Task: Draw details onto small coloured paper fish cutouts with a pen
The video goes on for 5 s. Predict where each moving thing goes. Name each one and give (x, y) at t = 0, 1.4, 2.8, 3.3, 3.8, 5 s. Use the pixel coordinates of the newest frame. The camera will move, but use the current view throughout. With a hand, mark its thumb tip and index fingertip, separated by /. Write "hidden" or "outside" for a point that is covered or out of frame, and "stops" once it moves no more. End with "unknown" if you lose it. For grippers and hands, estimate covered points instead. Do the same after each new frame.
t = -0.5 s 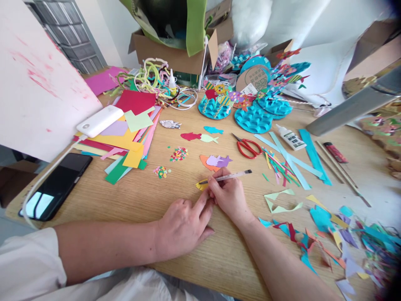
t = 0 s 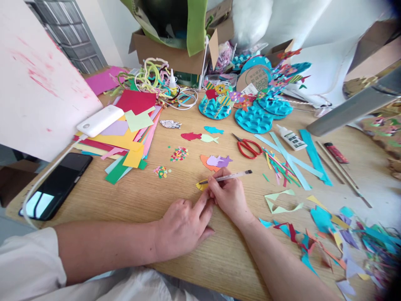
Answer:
clear pen with black tip: (226, 177) (226, 177) (226, 177) (226, 177) (244, 180) hidden
left hand: (210, 231)/(213, 200) (210, 230)/(213, 199) (209, 230)/(213, 200) (209, 230)/(212, 200) (210, 231)/(212, 201) (208, 222)/(211, 197)
right hand: (208, 179)/(212, 183) (209, 179)/(213, 183) (208, 179)/(213, 183) (208, 179)/(212, 183) (222, 171)/(225, 179) unknown

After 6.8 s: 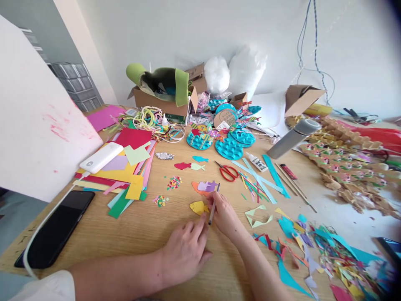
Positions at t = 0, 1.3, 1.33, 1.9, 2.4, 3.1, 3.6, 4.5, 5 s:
clear pen with black tip: (214, 206) (213, 187) (213, 187) (213, 185) (214, 185) (207, 204) (212, 201) (223, 217) (225, 219)
yellow paper fish: (199, 207) (193, 170) stops
lavender paper fish: (202, 186) (202, 186) (202, 186) (204, 186) (205, 187) (197, 213) stops
left hand: (211, 255)/(209, 226) (212, 249)/(209, 231) (212, 249)/(209, 231) (211, 247)/(209, 231) (211, 247)/(209, 230) (211, 248)/(210, 241) (209, 243)/(204, 225) (209, 247)/(203, 226) (210, 242)/(207, 219)
right hand: (213, 206)/(208, 204) (212, 187)/(206, 183) (212, 186)/(206, 182) (212, 186)/(206, 181) (212, 187)/(206, 181) (204, 208)/(201, 205) (212, 203)/(206, 202) (220, 212)/(213, 214) (222, 214)/(215, 214)

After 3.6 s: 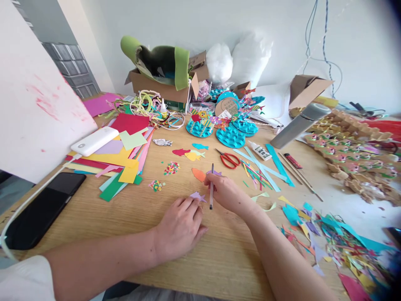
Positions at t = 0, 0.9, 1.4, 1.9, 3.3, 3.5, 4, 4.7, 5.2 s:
clear pen with black tip: (212, 186) (223, 201) (225, 203) (221, 205) (229, 200) (229, 199) (231, 200) (232, 199) (239, 199)
lavender paper fish: (197, 196) (196, 197) (197, 197) (197, 197) (197, 200) (197, 201) (201, 201) (209, 193) (207, 200)
left hand: (207, 228)/(202, 210) (207, 232)/(202, 211) (209, 227)/(206, 204) (209, 228)/(207, 205) (198, 202)/(193, 197) (198, 202)/(193, 198) (202, 202)/(197, 195) (220, 197)/(215, 195) (219, 200)/(212, 200)
right hand: (212, 188)/(205, 187) (220, 195)/(212, 197) (222, 198)/(215, 197) (220, 201)/(214, 202) (226, 195)/(219, 195) (225, 195)/(220, 196) (220, 193)/(218, 193) (215, 200)/(220, 191) (221, 190)/(217, 197)

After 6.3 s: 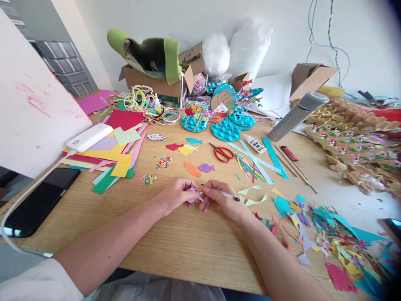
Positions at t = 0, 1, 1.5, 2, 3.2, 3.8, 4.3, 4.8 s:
clear pen with black tip: (221, 193) (222, 193) (219, 191) (222, 192) (249, 189) (250, 189) (241, 186) (221, 189)
lavender paper fish: (194, 194) (192, 189) (192, 189) (195, 185) (199, 182) (208, 204) (195, 178) (196, 185)
left hand: (204, 196)/(199, 196) (204, 193)/(197, 195) (203, 194)/(197, 196) (200, 190)/(197, 192) (196, 185)/(200, 184) (196, 200)/(210, 196) (198, 181)/(197, 188) (196, 176)/(194, 178)
right hand: (202, 188)/(204, 196) (202, 187)/(205, 193) (203, 185)/(204, 193) (205, 183)/(207, 192) (238, 170)/(232, 179) (240, 170)/(233, 178) (223, 174)/(224, 175) (204, 188)/(208, 179)

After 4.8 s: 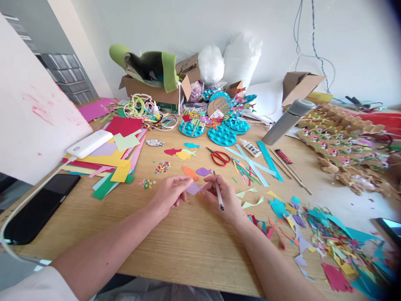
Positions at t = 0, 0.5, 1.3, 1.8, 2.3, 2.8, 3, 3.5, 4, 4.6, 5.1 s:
clear pen with black tip: (218, 191) (221, 191) (220, 189) (206, 187) stops
lavender paper fish: (194, 189) (188, 196) stops
left hand: (194, 179)/(192, 182) (189, 180)/(189, 177) (203, 241)/(197, 212) stops
right hand: (201, 191)/(205, 182) (209, 186)/(211, 182) (202, 184)/(199, 183) (191, 188)/(195, 190) stops

